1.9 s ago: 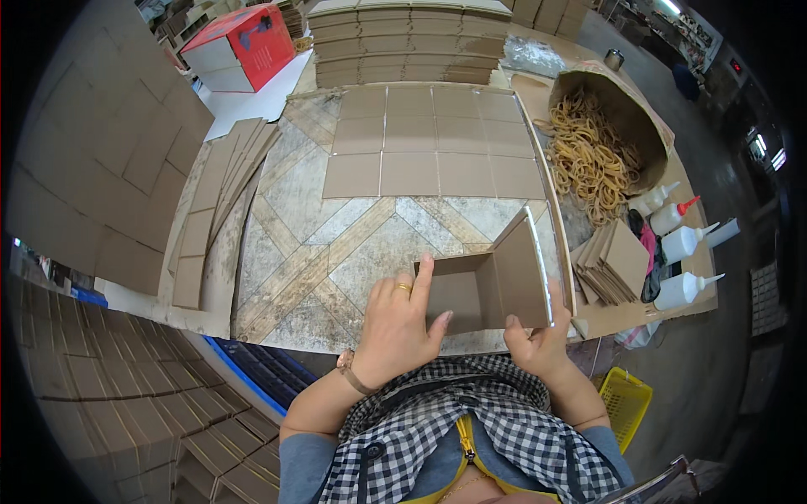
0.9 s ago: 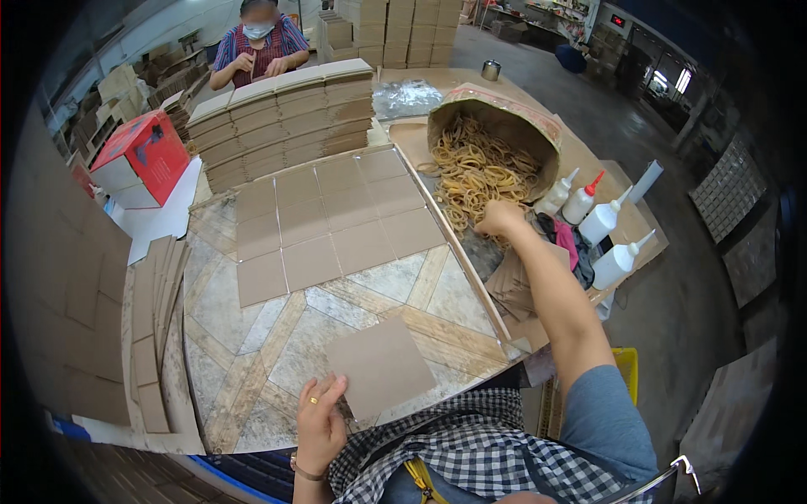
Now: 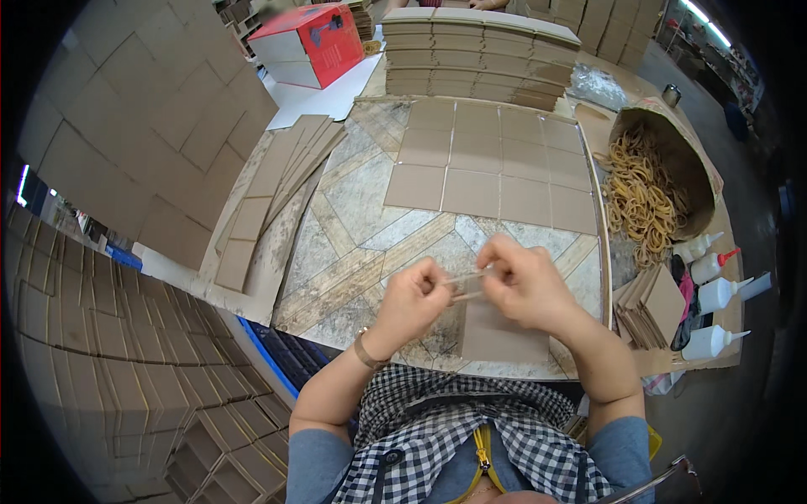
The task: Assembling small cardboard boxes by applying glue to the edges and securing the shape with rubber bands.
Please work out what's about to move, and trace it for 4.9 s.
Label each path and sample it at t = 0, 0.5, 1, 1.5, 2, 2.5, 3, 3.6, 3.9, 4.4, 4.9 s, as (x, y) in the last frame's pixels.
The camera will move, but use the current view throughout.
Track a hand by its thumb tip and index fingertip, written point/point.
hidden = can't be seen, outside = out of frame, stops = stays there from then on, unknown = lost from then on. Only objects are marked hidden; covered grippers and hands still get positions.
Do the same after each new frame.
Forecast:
small open cardboard box: (504, 330) (504, 323) (496, 322) (483, 324) (522, 311) (527, 304) (519, 283) (467, 287) (480, 293) (497, 317) (497, 317)
gray and pink cloth: (686, 300) (686, 300) (686, 300) (686, 300) (691, 299) (570, 294) (595, 381) (690, 307) stops
tan rubber band: (467, 286) (506, 291) (499, 281) (519, 294) (541, 308) (533, 274) (524, 243) hidden hidden hidden hidden
yellow rubber band: hidden hidden hidden hidden hidden hidden hidden hidden hidden (510, 303) (500, 344)
left hand: (448, 286)/(449, 285) (460, 283)/(461, 289) (450, 296)/(457, 255) (435, 335)/(440, 284) (492, 323)/(481, 300) (528, 289)/(518, 270) (499, 254)/(487, 250) (418, 293)/(414, 278) (440, 314)/(431, 278) (512, 325)/(507, 271) (435, 336)/(451, 283)
right hand: (486, 282)/(484, 269) (543, 291)/(540, 282) (551, 294)/(536, 278) (642, 312)/(643, 298) (702, 306)/(710, 303) (549, 315)/(556, 292) (630, 377)/(627, 368) (649, 225)/(648, 221) (640, 219)/(639, 214) (530, 291)/(532, 279) (560, 345)/(561, 307)

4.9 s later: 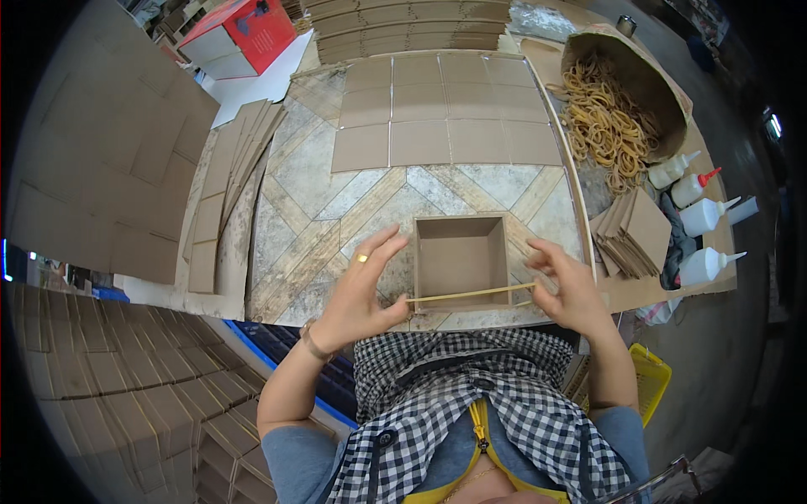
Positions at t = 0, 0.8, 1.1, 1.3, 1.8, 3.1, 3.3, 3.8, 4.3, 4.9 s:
small open cardboard box: (462, 262) (462, 262) (442, 276) (437, 273) (326, 442) (325, 457) hidden hidden hidden hidden
creased cardboard box blank: (450, 144) (450, 144) (450, 144) (450, 144) (450, 144) (450, 144) (450, 144) (450, 144) (450, 132) (421, 241)
square cardboard base panel: (647, 228) (647, 228) (647, 228) (647, 228) (647, 228) (647, 228) (647, 228) (640, 228) (666, 215) (533, 216)
left hand: (401, 297)/(405, 238) (397, 257)/(412, 216) (412, 270)/(386, 226) (409, 270)/(365, 221) (356, 453)/(347, 445) (343, 440)/(335, 444) (343, 412)/(331, 407) (361, 176)/(358, 151) (361, 148)/(359, 164) (309, 270)/(318, 256)
right hand: (539, 286)/(532, 246) (529, 258)/(509, 213) (494, 299)/(490, 236) (486, 294)/(488, 228) (342, 369)/(328, 348) (427, 296)/(420, 294) (511, 242)/(507, 233) (634, 279)/(656, 213) (685, 233)/(681, 214) (563, 227)/(551, 215)

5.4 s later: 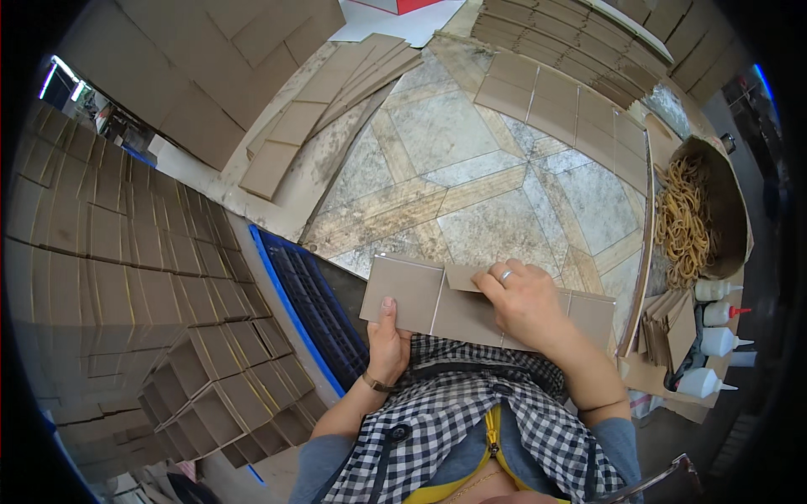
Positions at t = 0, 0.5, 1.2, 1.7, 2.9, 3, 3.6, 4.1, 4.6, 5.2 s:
creased cardboard box blank: (492, 310) (490, 307) (504, 316) (511, 318) (582, 305) (581, 304) (553, 297) (549, 298) (551, 296) (563, 296)
square cardboard base panel: (474, 280) (473, 296) (475, 272) (484, 274) (583, 272) (585, 272) hidden hidden hidden hidden
left hand: (387, 298)/(395, 285) (390, 299)/(398, 285) (467, 344)/(443, 283) (457, 334)/(461, 262) (525, 303)/(555, 247) (528, 308)/(554, 246) (471, 298)/(513, 277) (472, 294)/(508, 276) (475, 291)/(512, 275) (514, 271)/(522, 259)
right hand: (496, 296)/(482, 280) (486, 324)/(474, 305) (494, 282)/(489, 273) (487, 286)/(486, 264) (589, 349)/(610, 326) (587, 346)/(616, 317) (653, 324)/(667, 304) (669, 258)/(671, 252) (697, 253)/(697, 251) (645, 214)/(641, 215)

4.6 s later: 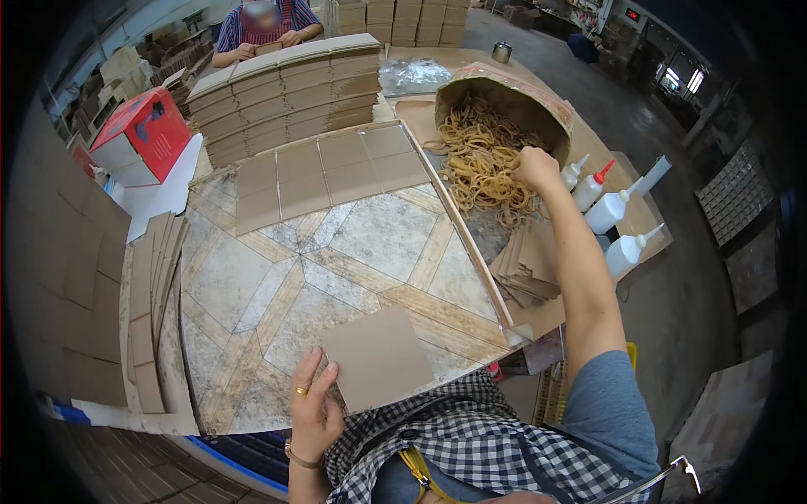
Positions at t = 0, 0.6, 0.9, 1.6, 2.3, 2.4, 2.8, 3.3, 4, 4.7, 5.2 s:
creased cardboard box blank: (373, 359) (373, 359) (379, 371) (396, 351) (389, 353) (388, 350) (385, 354) (370, 352) (374, 324) (364, 292) (341, 337)
square cardboard base panel: hidden hidden hidden hidden (388, 351) (387, 348) (385, 354) (368, 354) (358, 293) (355, 328) (353, 345)
gray and pink cloth: (603, 244) (603, 244) (603, 244) (603, 244) (603, 244) (603, 244) (603, 244) (603, 244) (598, 198) (501, 345) (588, 240)
yellow rubber band: hidden (413, 223) (325, 347) (381, 319) (395, 365) (391, 357) (363, 316) (407, 345) (378, 312) (349, 250) (386, 340)
left hand: (324, 393)/(334, 366) (327, 366)/(329, 350) (316, 348)/(314, 339) (337, 333)/(336, 344) (346, 371)/(327, 315) (345, 370)/(327, 314) (323, 336)/(333, 325) (320, 352)/(313, 315) (349, 331)/(327, 317) (320, 281)/(315, 281) (312, 360)/(314, 359)
right hand: (520, 173)/(520, 170) (412, 216)/(411, 218) (324, 334)/(319, 326) (410, 300)/(410, 295) (434, 327)/(415, 293) (435, 324)/(415, 297) (415, 304)/(393, 300) (493, 281)/(481, 264) (605, 212)/(611, 202) (519, 337)/(537, 329) (600, 216)/(605, 202)

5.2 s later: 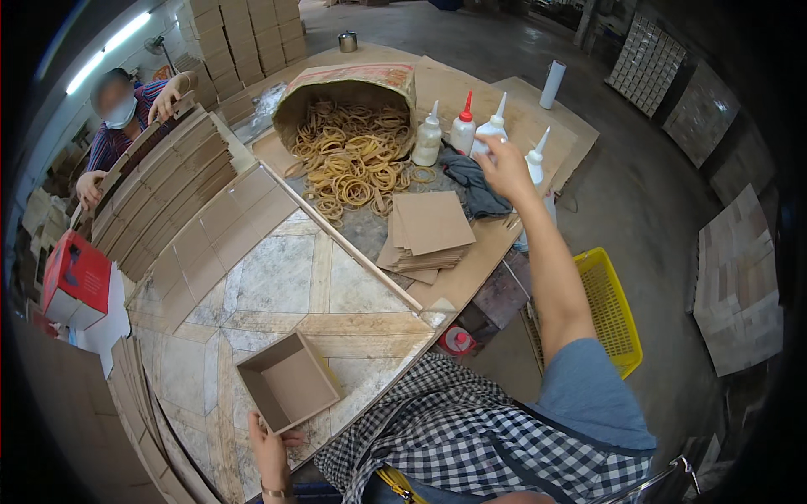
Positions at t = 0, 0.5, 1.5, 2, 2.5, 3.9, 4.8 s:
creased cardboard box blank: (289, 382) (294, 389) (285, 396) (285, 396) (294, 383) outside outside
gray and pink cloth: (475, 184) (482, 179) (456, 182) stops
yellow rubber band: (327, 368) (332, 373) hidden hidden hidden outside hidden
yellow rubber band: hidden hidden (265, 404) (321, 405) (281, 347) outside hidden
left hand: (271, 413)/(276, 411) (277, 423)/(267, 405) (272, 408)/(263, 394) (282, 430)/(248, 393) (252, 380)/(235, 357) outside outside
right hand: (476, 155)/(476, 138) (431, 178)/(436, 174) (271, 396)/(245, 383) (364, 356)/(328, 328) (319, 309)/(303, 319) (284, 452)/(285, 453) (286, 406)/(285, 403)

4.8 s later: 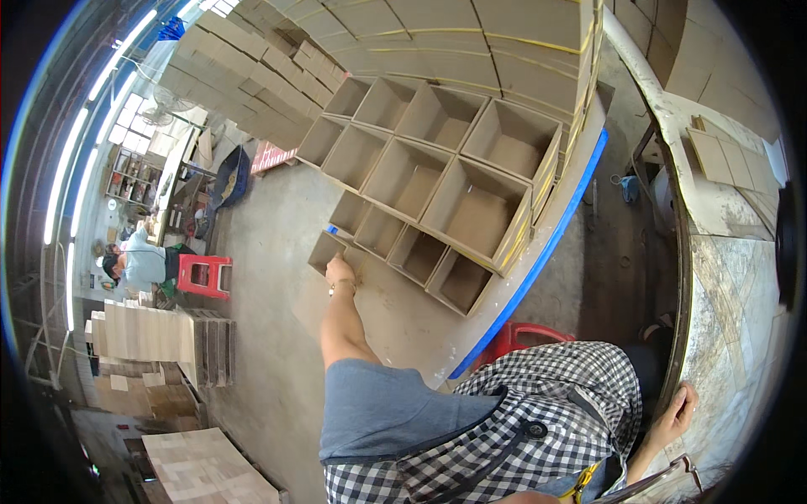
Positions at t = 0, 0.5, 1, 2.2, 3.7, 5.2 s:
creased cardboard box blank: hidden hidden hidden hidden (661, 428) (671, 451)
square cardboard base panel: hidden hidden hidden outside (689, 414) (705, 411)
left hand: (340, 258)/(343, 259) (350, 263)/(348, 257) (448, 306)/(453, 293) (766, 324)/(760, 309) (656, 332)/(659, 334) (663, 439)/(710, 391)
right hand: (682, 392)/(682, 386) (684, 389)/(682, 383) (687, 467)/(690, 463) unknown

